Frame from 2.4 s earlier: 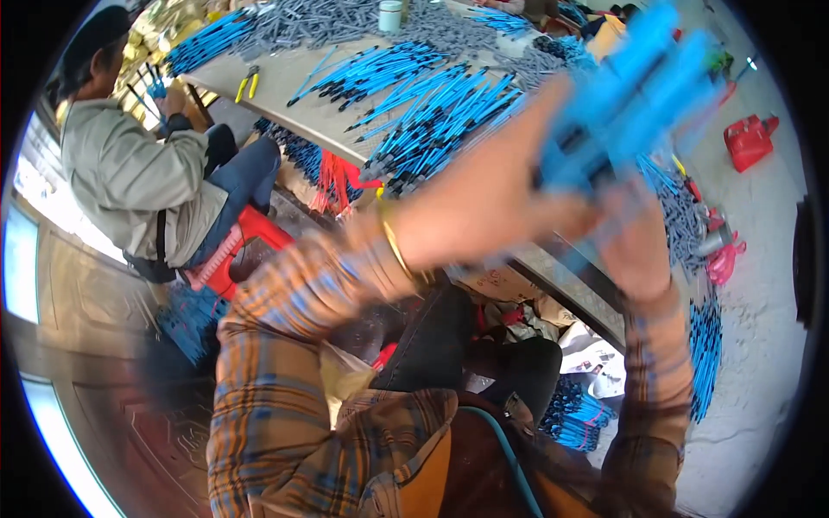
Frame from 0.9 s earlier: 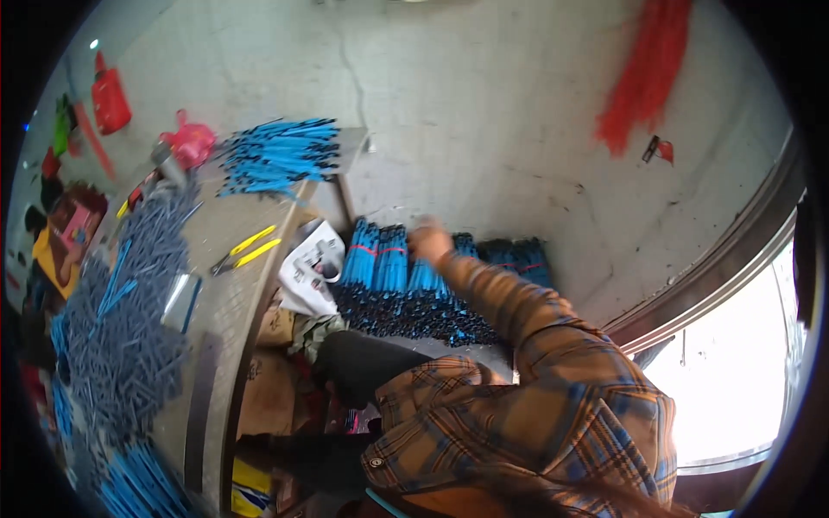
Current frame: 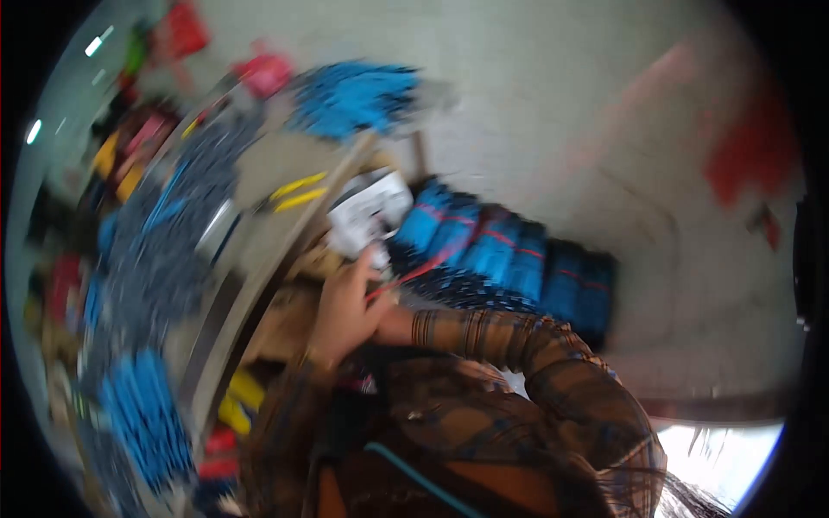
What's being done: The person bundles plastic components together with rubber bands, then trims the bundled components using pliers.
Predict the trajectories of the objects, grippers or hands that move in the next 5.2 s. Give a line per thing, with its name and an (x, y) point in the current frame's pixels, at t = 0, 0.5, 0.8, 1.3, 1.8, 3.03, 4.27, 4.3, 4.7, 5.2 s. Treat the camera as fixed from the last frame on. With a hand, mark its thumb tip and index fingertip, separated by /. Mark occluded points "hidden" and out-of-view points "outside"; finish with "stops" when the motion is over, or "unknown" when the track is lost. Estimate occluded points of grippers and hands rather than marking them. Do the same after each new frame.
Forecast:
second bundle of blue plastic rods: (145, 417) (145, 417) (145, 417) (145, 417) (145, 417) (87, 444) (115, 380) (114, 383) (127, 379) (315, 436)
red plastic tying string: (417, 272) (188, 315) (155, 354) (78, 406) (145, 399) (108, 424) (173, 393) (172, 395) (149, 447) (299, 492)
left hand: (376, 295)/(362, 262) (86, 310)/(84, 316) (77, 304)/(80, 314) (89, 432)/(101, 434) (140, 442)/(142, 442) (85, 449)/(86, 430) (128, 396)/(127, 383) (128, 398)/(126, 384) (108, 414)/(109, 396) (265, 439)/(284, 434)
right hand: (367, 321)/(361, 318) (405, 277)/(406, 270) (307, 426)/(269, 417) (70, 328)/(61, 348) (164, 345)/(176, 351) (62, 358)/(74, 372) (120, 324)/(125, 336) (119, 325)/(123, 339) (126, 379)/(138, 395) (235, 414)/(254, 421)

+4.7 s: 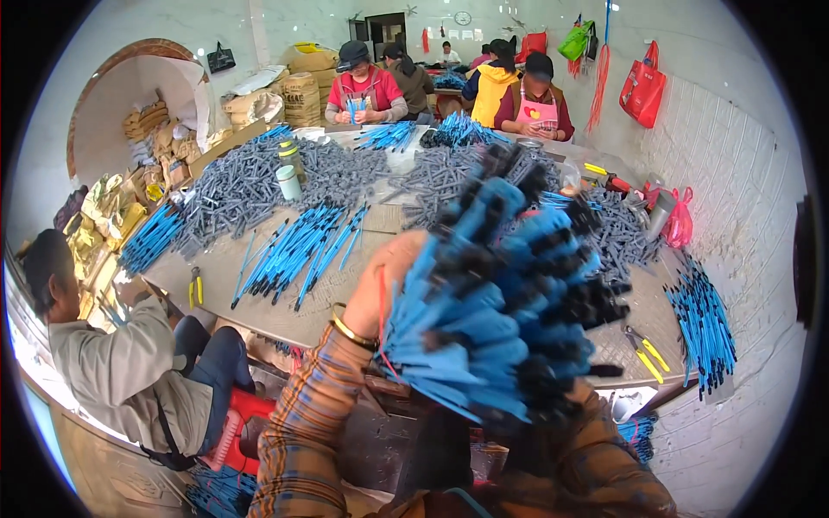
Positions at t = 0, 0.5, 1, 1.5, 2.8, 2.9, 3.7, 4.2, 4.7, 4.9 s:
second bundle of blue plastic rods: (486, 304) (486, 498) (519, 503) (519, 490) (515, 487) (515, 489) (509, 458) (507, 455) (497, 453) (494, 452)
red plastic tying string: (383, 339) (419, 502) (459, 502) (462, 493) (465, 489) (465, 491) (487, 459) stops
left hand: (394, 264)/(421, 261) (476, 460)/(479, 467) (527, 470)/(526, 474) (522, 464)/(521, 470) (523, 457)/(523, 462) (521, 459)/(522, 464) (499, 412)/(493, 411) (500, 415)/(494, 414) (494, 416)/(489, 405) (497, 412)/(489, 402)
right hand: (464, 288)/(447, 306) (498, 431)/(489, 444) (525, 448)/(522, 460) (514, 433)/(516, 443) (509, 409)/(506, 414) (510, 409)/(506, 414) (517, 433)/(508, 419) (508, 411)/(509, 417) (526, 393)/(516, 406) (513, 413)/(503, 426)

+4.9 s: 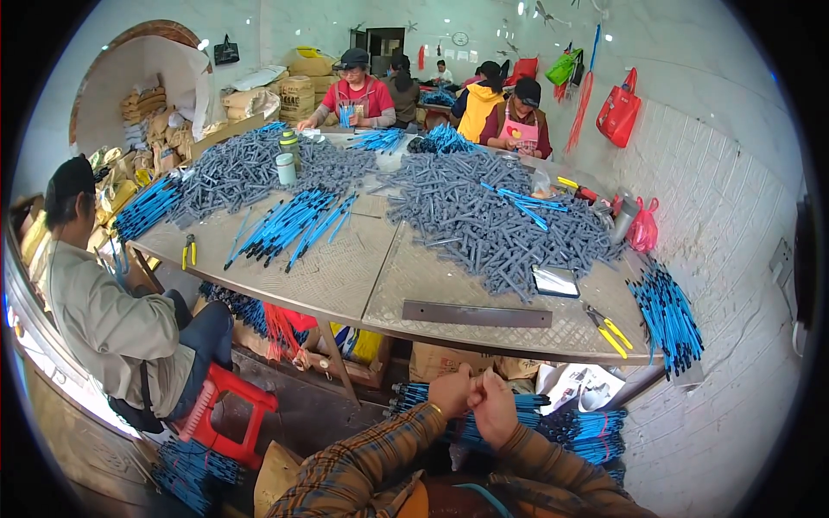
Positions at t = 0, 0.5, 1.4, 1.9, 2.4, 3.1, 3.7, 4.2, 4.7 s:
second bundle of blue plastic rods: (471, 417) (497, 422) (496, 423) (492, 421) (482, 421) (501, 425) (470, 428) stops
red plastic tying string: (461, 425) (464, 420) (470, 410) (470, 410) (458, 408) (462, 421) (465, 434) (477, 413) (467, 422)
left hand: (473, 384)/(466, 375) (479, 385)/(471, 382) (460, 417)/(443, 411) (450, 431)/(438, 448) (453, 431)/(464, 411) (460, 423)/(471, 413) (464, 415)/(467, 410) (472, 407)/(471, 402) (469, 405)/(469, 405)
right hand: (489, 374)/(480, 386) (463, 418)/(458, 430) (479, 414)/(474, 429) (478, 416)/(471, 429) (472, 419)/(469, 430) (481, 414)/(479, 427) (495, 394)/(489, 406) (512, 369)/(506, 380) (513, 360)/(505, 366)

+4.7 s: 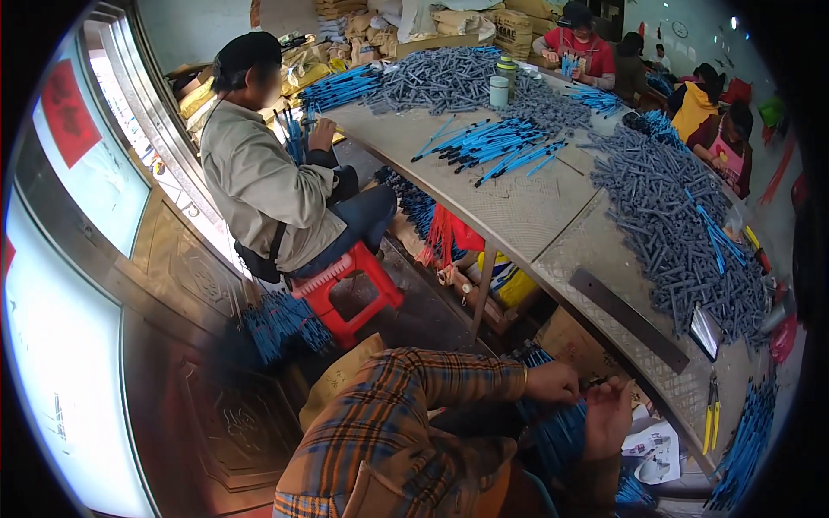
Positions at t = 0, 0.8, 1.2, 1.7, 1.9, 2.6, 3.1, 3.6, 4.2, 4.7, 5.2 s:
second bundle of blue plastic rods: (557, 421) (548, 430) (542, 431) (542, 433) (543, 432) (541, 434) (551, 426) (550, 424) (553, 429) (549, 435) (560, 430)
red plastic tying string: (556, 415) (534, 417) (532, 418) (533, 418) (535, 415) (531, 420) (550, 409) (551, 406) (547, 408) (549, 412) (565, 406)
left hand: (568, 401)/(567, 400) (549, 408)/(548, 407) (553, 406)/(552, 407) (556, 407)/(555, 409) (555, 407)/(553, 410) (551, 411)/(551, 414) (561, 400)/(556, 403) (557, 400)/(553, 403) (555, 399)/(552, 402) (557, 404)/(552, 406) (577, 399)/(575, 404)
right hand: (630, 382)/(621, 383) (610, 411)/(598, 416) (563, 420)/(570, 408) (562, 409)/(562, 399) (568, 412)/(562, 407) (578, 415)/(569, 416) (576, 416)/(563, 421) (580, 411)/(571, 409) (618, 412)/(605, 413) (622, 407)/(610, 415) (632, 403)/(624, 409)

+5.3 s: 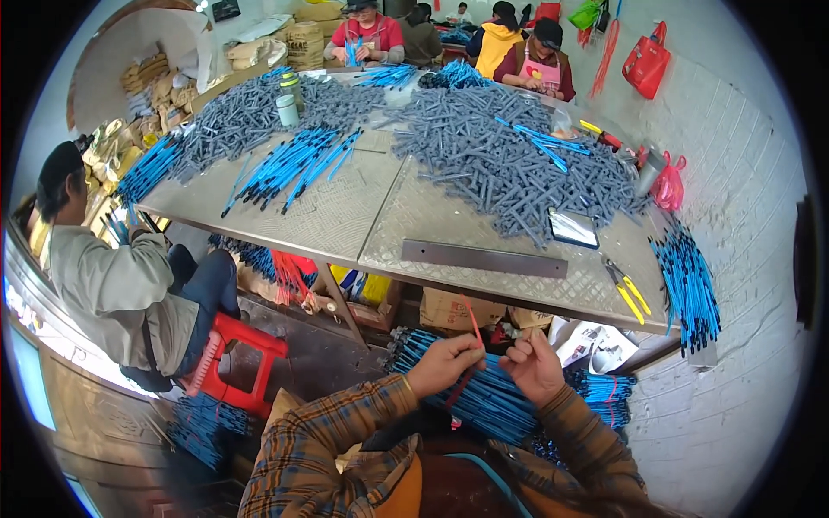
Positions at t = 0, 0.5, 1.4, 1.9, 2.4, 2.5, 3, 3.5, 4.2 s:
second bundle of blue plastic rods: (482, 395) (489, 391) (449, 428) (460, 410) (480, 407) (476, 410) (475, 400) (472, 401) (482, 393)
red plastic tying string: (468, 369) (493, 380) (449, 431) (455, 424) (470, 417) (466, 419) (464, 404) (460, 400) (447, 370)
left hand: (479, 352)/(480, 360) (480, 398)/(477, 410) (381, 418)/(383, 421) (459, 363)/(459, 368) (450, 377)/(454, 381) (448, 380)/(454, 383) (460, 383)/(466, 387) (456, 380)/(454, 395) (453, 374)/(453, 390)
right hand: (535, 334)/(531, 341) (493, 317)/(499, 321) (445, 407)/(440, 408) (440, 387)/(443, 386) (464, 362)/(464, 367) (464, 361)/(462, 368) (454, 350)/(452, 363) (469, 384)/(475, 381) (455, 397)/(466, 396)

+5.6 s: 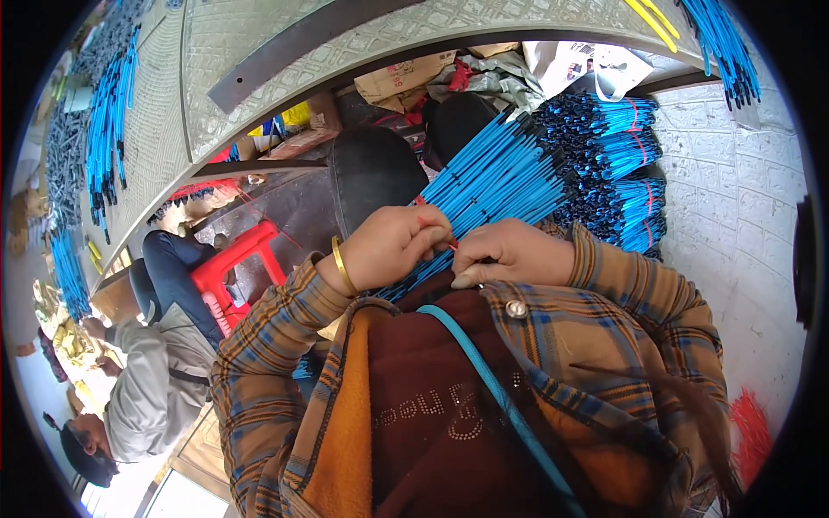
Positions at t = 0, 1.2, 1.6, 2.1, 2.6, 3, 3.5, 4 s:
second bundle of blue plastic rods: (477, 201) (480, 183) (473, 191) (485, 181) (498, 170) (497, 156) (497, 153) (490, 161)
red plastic tying string: (447, 238) hidden (459, 255) hidden hidden hidden hidden hidden
left hand: (443, 239)/(444, 241) (432, 245)/(430, 243) (431, 243)/(440, 239) (459, 225)/(461, 212) (462, 216)/(462, 205) (462, 205)/(466, 196) (459, 224)/(462, 211) (452, 238)/(443, 168)
right hand: (463, 285)/(475, 272) (469, 259)/(470, 252) (461, 218)/(446, 205) (478, 212)/(460, 200) (479, 207)/(471, 198) (471, 194)/(469, 184) (487, 178)/(483, 174) (490, 164)/(464, 158)

